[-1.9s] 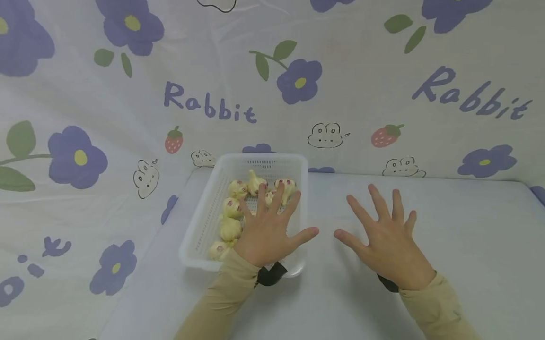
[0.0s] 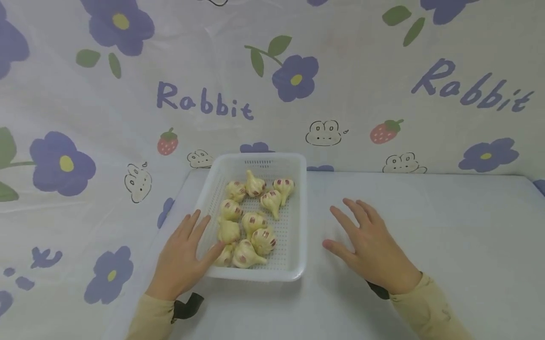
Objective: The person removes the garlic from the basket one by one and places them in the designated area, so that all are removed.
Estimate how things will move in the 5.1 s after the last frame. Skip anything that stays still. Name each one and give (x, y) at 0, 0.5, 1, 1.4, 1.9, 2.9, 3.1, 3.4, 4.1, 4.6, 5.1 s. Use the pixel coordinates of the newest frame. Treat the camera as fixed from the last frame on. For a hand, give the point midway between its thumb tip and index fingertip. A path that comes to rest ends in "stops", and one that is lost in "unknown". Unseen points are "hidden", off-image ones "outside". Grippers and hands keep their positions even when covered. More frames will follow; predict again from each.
garlic bulb with purple marks: (254, 223) (254, 223) (254, 223) (254, 223) (254, 223) hidden hidden hidden (248, 216) (248, 212) (246, 207)
right hand: (328, 221) (313, 225) (295, 226) (272, 219) (261, 208) (250, 210) (250, 211) (252, 216) (250, 212) (251, 210) (252, 206)

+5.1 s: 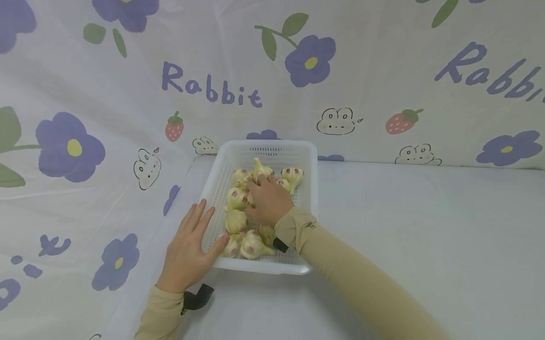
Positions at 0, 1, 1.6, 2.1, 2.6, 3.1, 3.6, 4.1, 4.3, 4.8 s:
garlic bulb with purple marks: (253, 197) (252, 186) (274, 166) (305, 157) (327, 161) (336, 172) (335, 179) (333, 182) stops
right hand: (258, 197) (255, 183) (273, 166) (299, 157) (319, 159) (327, 169) (328, 174) (327, 177) stops

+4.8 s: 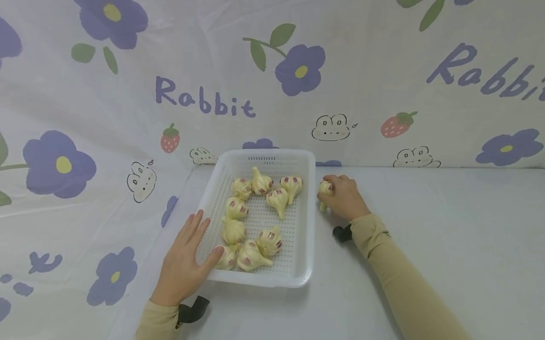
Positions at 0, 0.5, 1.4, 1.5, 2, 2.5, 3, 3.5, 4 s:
right hand: (322, 184) (325, 182) (318, 169) (316, 169) (302, 174) (290, 185) (278, 192) (259, 199) (257, 214)

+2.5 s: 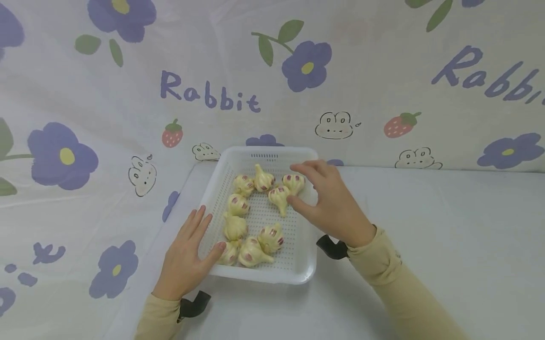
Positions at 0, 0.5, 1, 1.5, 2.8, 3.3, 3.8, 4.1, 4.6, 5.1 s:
garlic bulb with purple marks: (272, 239) (272, 239) (272, 239) (272, 239) hidden hidden (263, 236) (261, 235) (252, 228) (251, 227)
right hand: (293, 182) (282, 189) (262, 196) (259, 211) (269, 234) (270, 235) (267, 235) (265, 233) (254, 226) (252, 224)

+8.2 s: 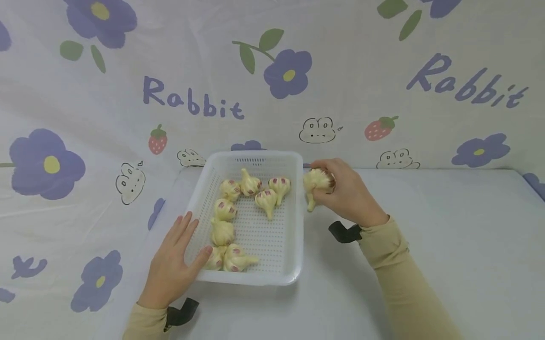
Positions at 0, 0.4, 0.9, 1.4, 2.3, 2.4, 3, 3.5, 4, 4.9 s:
garlic bulb with purple marks: (318, 180) (324, 180) (331, 185) (330, 190) (333, 195) stops
right hand: (315, 179) (321, 179) (327, 183) (327, 189) (329, 194) (329, 194) (330, 194) (330, 185) (326, 182) (309, 183)

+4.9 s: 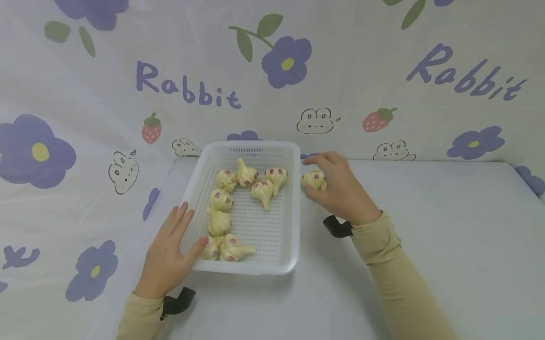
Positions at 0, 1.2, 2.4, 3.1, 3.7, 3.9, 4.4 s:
right hand: (306, 176) (279, 191) (238, 201) (224, 211) (220, 217) (220, 221) (228, 231)

